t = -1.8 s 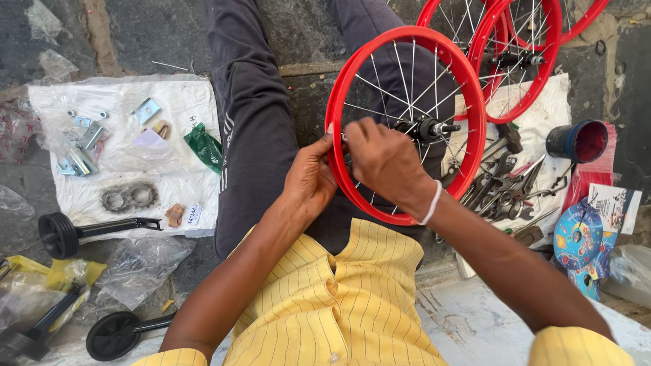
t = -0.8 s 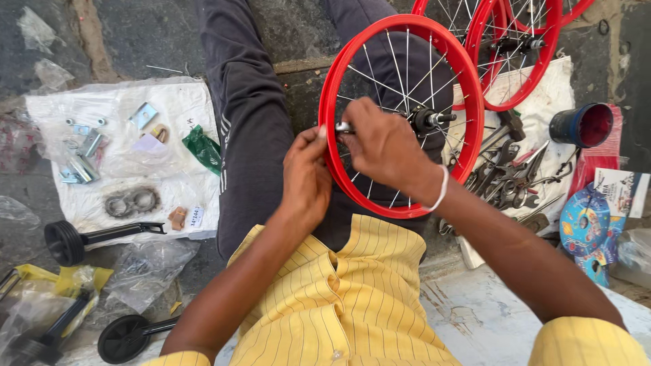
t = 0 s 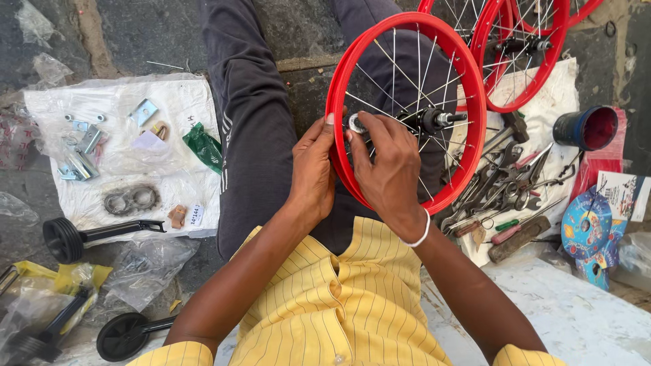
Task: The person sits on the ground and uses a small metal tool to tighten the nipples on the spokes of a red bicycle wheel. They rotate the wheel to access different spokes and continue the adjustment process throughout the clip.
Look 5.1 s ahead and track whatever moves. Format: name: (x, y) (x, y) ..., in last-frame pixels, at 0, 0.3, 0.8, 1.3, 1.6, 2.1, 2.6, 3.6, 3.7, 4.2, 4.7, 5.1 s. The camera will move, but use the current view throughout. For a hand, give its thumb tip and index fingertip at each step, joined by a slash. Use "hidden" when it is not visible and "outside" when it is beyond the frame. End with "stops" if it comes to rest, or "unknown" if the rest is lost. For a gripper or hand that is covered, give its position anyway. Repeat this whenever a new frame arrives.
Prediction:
red spoked bicycle wheel: (406, 116) (405, 113) (409, 114) (408, 121) (409, 122) (409, 120) (405, 117) (405, 121) (407, 121) (407, 116) (412, 130) (408, 136)
small round metal spoke wrench: (356, 123) (349, 124) (354, 125) (348, 125) (349, 125) (349, 120) (361, 102) (353, 123) (353, 123) (350, 123) (353, 129) (352, 129)
left hand: (329, 118)/(344, 110) (325, 118)/(337, 126) (330, 120)/(342, 129) (329, 120)/(341, 119) (327, 121)/(338, 119) (328, 118)/(340, 112) (330, 139)/(337, 123) (326, 118)/(339, 127) (327, 119)/(341, 126) (330, 120)/(345, 127) (334, 119)/(350, 124) (325, 109)/(343, 114)
right hand: (351, 135)/(363, 116) (347, 136)/(348, 99) (354, 139)/(361, 121) (343, 135)/(352, 124) (344, 132)/(355, 121) (344, 129)/(360, 109) (351, 102)/(356, 104) (349, 143)/(351, 109) (348, 144)/(354, 107) (362, 125)/(364, 120) (351, 147)/(357, 133) (346, 138)/(353, 124)

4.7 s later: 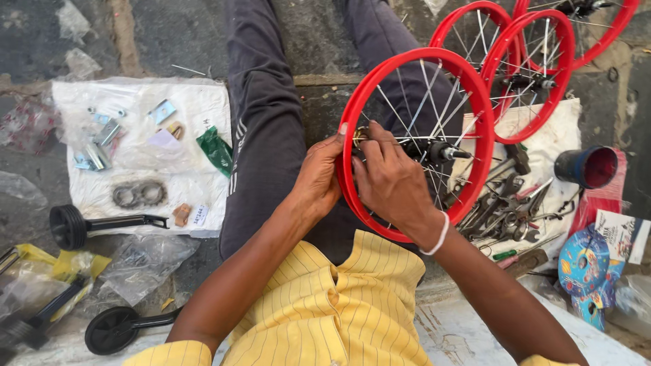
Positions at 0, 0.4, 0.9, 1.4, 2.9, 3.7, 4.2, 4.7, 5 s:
red spoked bicycle wheel: (416, 144) (412, 149) (411, 140) (415, 135) (414, 133) (416, 136) (414, 134) (425, 131) (412, 127)
small round metal spoke wrench: (362, 137) (360, 137) (369, 137) (358, 136) (362, 149) (360, 142) (361, 142) (374, 138) (377, 128)
left hand: (343, 127)/(358, 133) (335, 117)/(352, 123) (336, 132)/(345, 120) (336, 135)/(345, 144) (337, 143)/(346, 141) (339, 134)/(345, 140) (338, 137)/(353, 137) (358, 168)/(362, 150) (330, 126)/(340, 116)
right hand: (358, 154)/(365, 141) (353, 146)/(362, 133) (363, 149)/(372, 130) (350, 153)/(334, 133) (368, 164)/(370, 139) (365, 148)/(368, 137) (364, 167)/(365, 145) (373, 143)/(379, 137) (371, 141)/(381, 127)

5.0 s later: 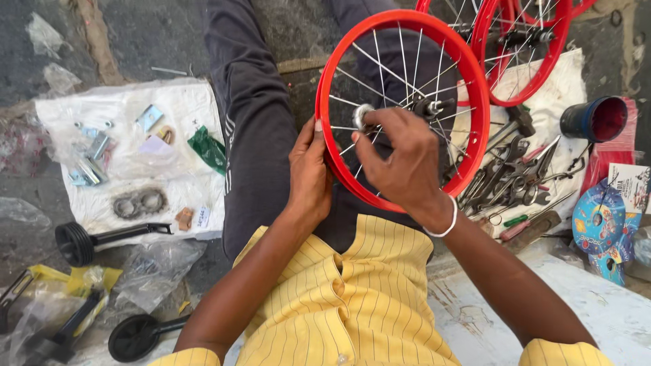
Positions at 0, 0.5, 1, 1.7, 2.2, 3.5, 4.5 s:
red spoked bicycle wheel: (403, 111) (405, 111) (406, 109) (409, 116) (408, 119) (406, 122) (405, 128)
small round metal spoke wrench: (363, 117) (348, 125) stops
left hand: (318, 120)/(329, 109) (325, 126)/(333, 111) (325, 126)/(332, 111) (329, 126)/(344, 122) (329, 129)/(339, 125) (327, 120)/(340, 117) (323, 120)/(333, 120)
right hand: (359, 131)/(367, 115) (346, 138)/(352, 131) (353, 140)/(352, 115) (348, 139)/(356, 130) (353, 130)/(359, 120) (342, 140)/(349, 131) (346, 136)/(350, 116)

